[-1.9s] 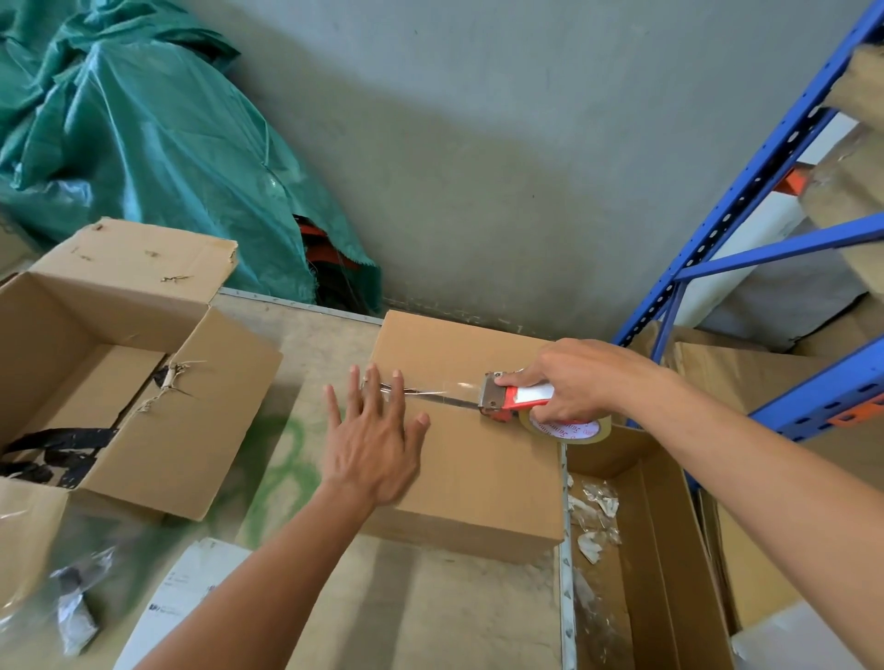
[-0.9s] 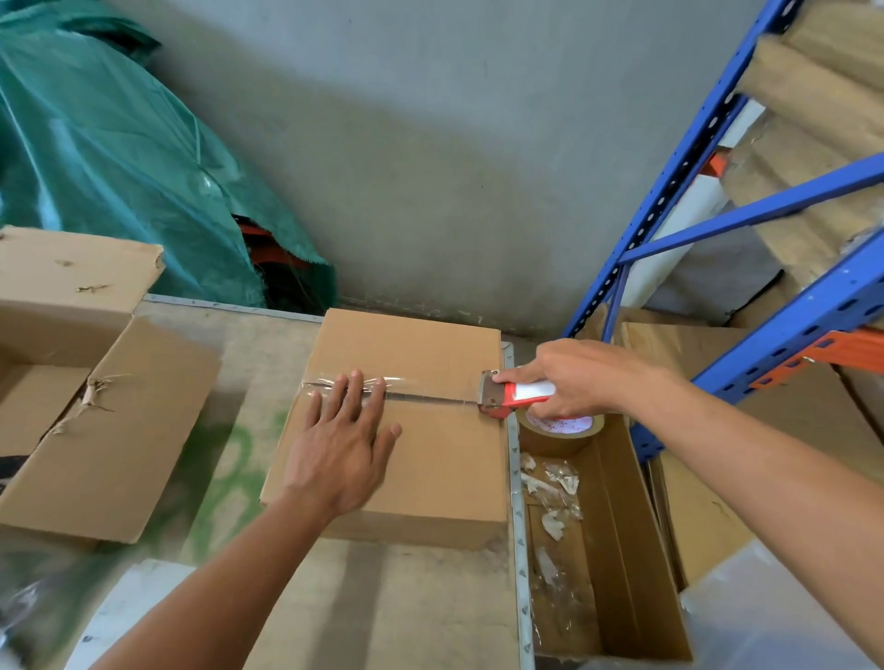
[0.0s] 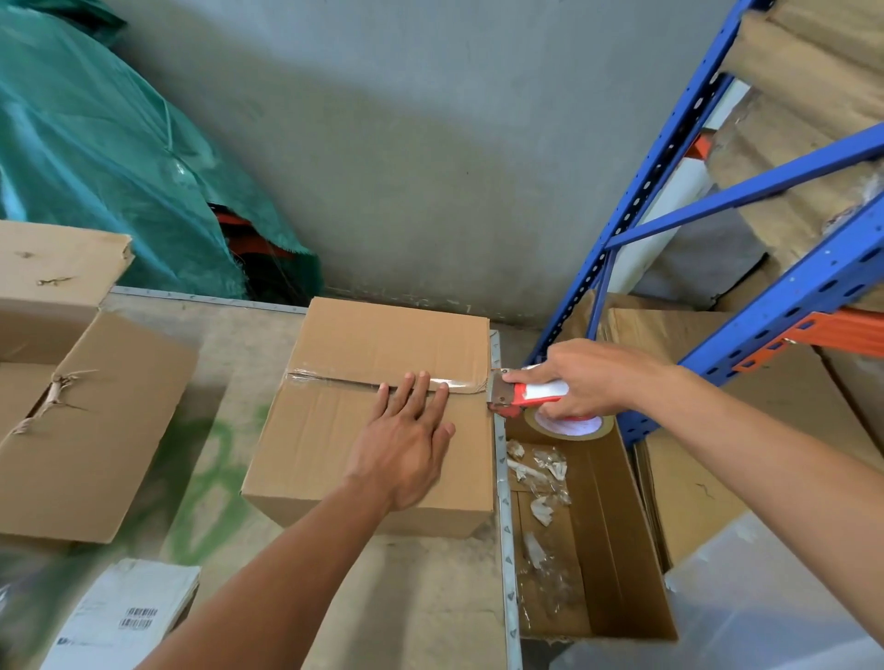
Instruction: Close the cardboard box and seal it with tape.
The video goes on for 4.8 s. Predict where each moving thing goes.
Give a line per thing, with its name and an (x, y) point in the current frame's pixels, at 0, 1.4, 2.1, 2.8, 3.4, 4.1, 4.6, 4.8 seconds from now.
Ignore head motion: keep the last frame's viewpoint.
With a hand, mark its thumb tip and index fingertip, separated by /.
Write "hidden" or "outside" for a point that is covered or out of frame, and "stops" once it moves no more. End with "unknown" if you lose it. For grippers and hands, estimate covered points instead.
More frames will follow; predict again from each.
closed brown cardboard box: (380, 412) (380, 408) (382, 410) (382, 413) (381, 421) stops
red tape dispenser with clear tape: (547, 402) (563, 405) (553, 404) (557, 462) (530, 514) (412, 650) (429, 654) (433, 644)
left hand: (450, 420)/(443, 381) (485, 432)/(475, 384) (485, 433)/(476, 383) (485, 434)/(474, 381) (407, 449)/(393, 391) (390, 487)/(374, 403) (390, 487)/(367, 409) (387, 486)/(353, 426)
right hand: (536, 398)/(498, 366) (550, 402)/(509, 375) (531, 401)/(512, 382) (533, 449)/(518, 431) (516, 491)/(531, 456) (423, 634)/(435, 614) (446, 644)/(443, 626) (500, 551)/(492, 525)

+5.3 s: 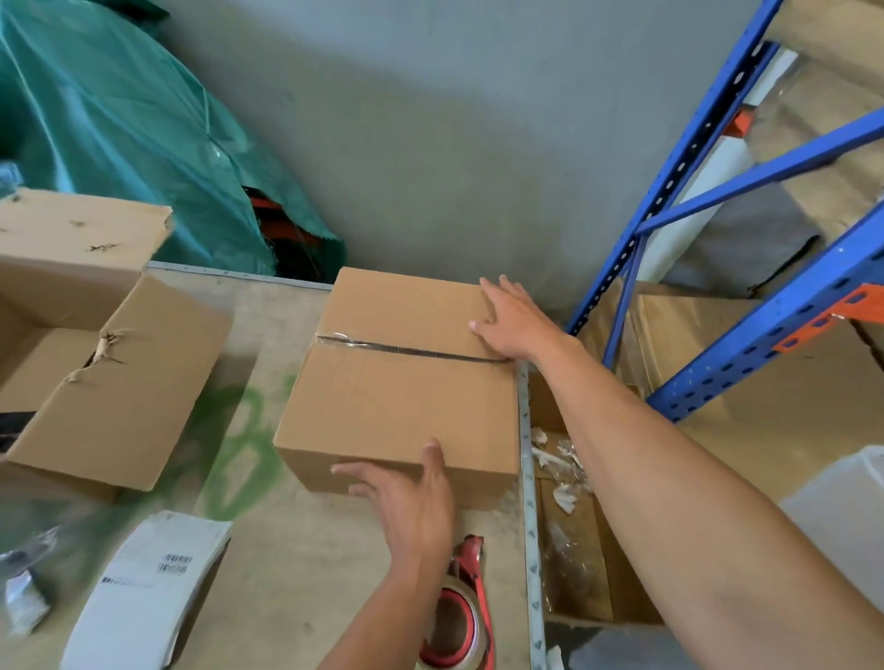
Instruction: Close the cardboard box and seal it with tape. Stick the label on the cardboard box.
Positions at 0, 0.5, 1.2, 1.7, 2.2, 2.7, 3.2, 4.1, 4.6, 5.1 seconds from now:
closed brown cardboard box: (409, 384) (392, 364) (407, 382) (405, 378) (401, 392) stops
white barcode shipping label: (149, 587) (149, 587) (149, 587) (149, 587) (149, 587) (135, 601) (138, 603) (153, 488) (226, 229) (275, 161)
left hand: (429, 442)/(338, 467) (328, 380)/(289, 361) (324, 396)/(309, 371) (319, 379)/(300, 349) (261, 416)/(258, 399) (118, 587)/(104, 559) (88, 604)/(97, 598) (115, 478)/(114, 497) (193, 184)/(198, 206) (226, 107)/(243, 103)
right hand: (473, 320)/(488, 277) (464, 351)/(505, 332) (470, 414)/(520, 362) (465, 414)/(519, 366) (416, 424)/(432, 383) (153, 615)/(193, 579) (163, 608)/(193, 581) (224, 450)/(212, 464) (345, 192)/(338, 202) (356, 145)/(348, 177)

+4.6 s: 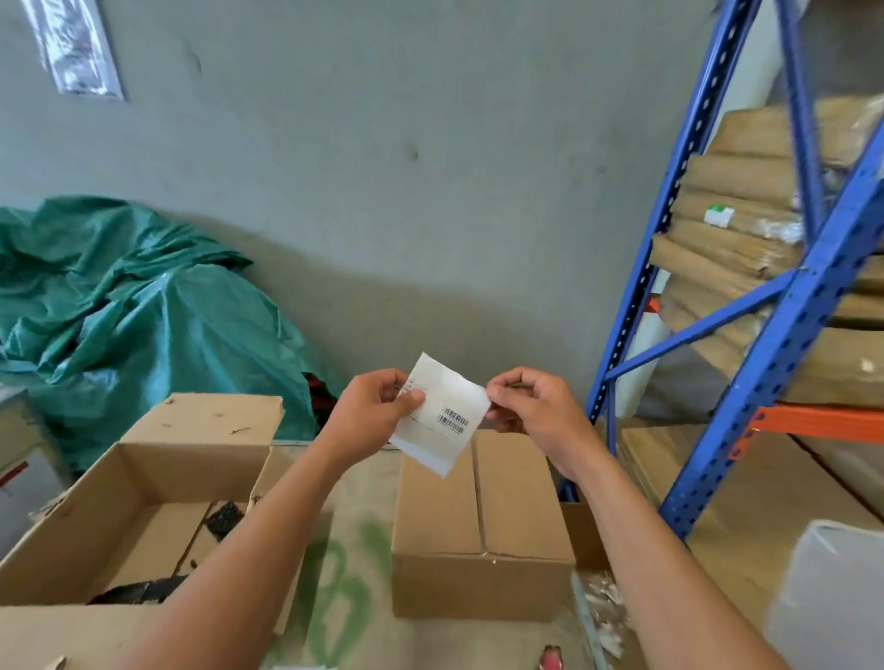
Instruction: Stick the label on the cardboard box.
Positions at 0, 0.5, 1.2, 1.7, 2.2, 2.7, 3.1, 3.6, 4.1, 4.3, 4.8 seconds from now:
white barcode shipping label: (441, 413) (456, 381) (510, 394) (510, 401) (497, 423) (501, 423) (506, 431) (501, 417) (486, 411) (494, 445) (486, 448)
left hand: (418, 393)/(421, 403) (431, 360)/(430, 354) (481, 373)/(491, 368) (489, 373)/(490, 370) (492, 388)/(486, 378) (483, 390)/(485, 384) (478, 387)/(487, 383) (499, 397)/(485, 386) (454, 383)/(462, 386) (455, 394)/(459, 390) (427, 410)/(444, 411)
right hand: (492, 392)/(489, 396) (495, 372)/(485, 384) (488, 368)/(479, 380) (491, 369)/(480, 381) (491, 372)/(480, 386) (488, 383)/(479, 397) (491, 386)/(480, 396) (494, 386)/(485, 401) (492, 395)/(485, 402) (488, 407)/(484, 404) (512, 412)/(507, 421)

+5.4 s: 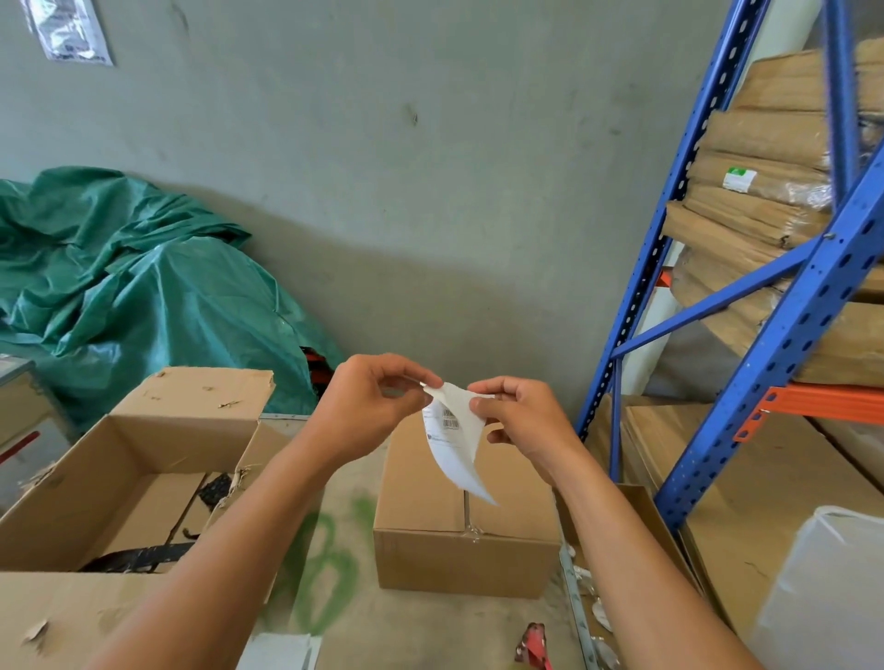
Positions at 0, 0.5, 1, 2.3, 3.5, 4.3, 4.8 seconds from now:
white barcode shipping label: (453, 439) (458, 424) (461, 415) (398, 398) (438, 458) (422, 459) (419, 462)
translucent label backing paper: hidden hidden hidden (451, 504) outside stops
left hand: (423, 395)/(438, 388) (429, 390)/(440, 390) (406, 378)/(418, 369) (365, 348)/(372, 344) (432, 435)/(440, 383) (400, 437)/(398, 428) (403, 444)/(386, 428)
right hand: (474, 404)/(469, 394) (465, 400)/(465, 392) (472, 407)/(470, 402) (480, 548)/(474, 545) (452, 431)/(449, 433) (446, 431)/(449, 431) (446, 437)/(448, 438)

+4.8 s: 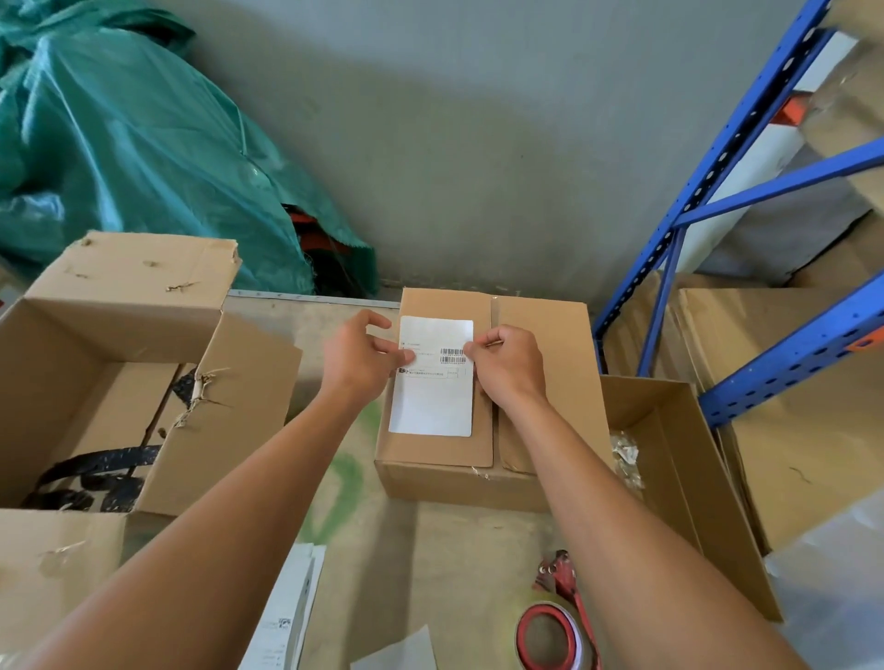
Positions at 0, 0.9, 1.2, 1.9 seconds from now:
left hand: (412, 352)/(388, 329) (419, 352)/(385, 322) (419, 354)/(386, 322) (417, 362)/(421, 332)

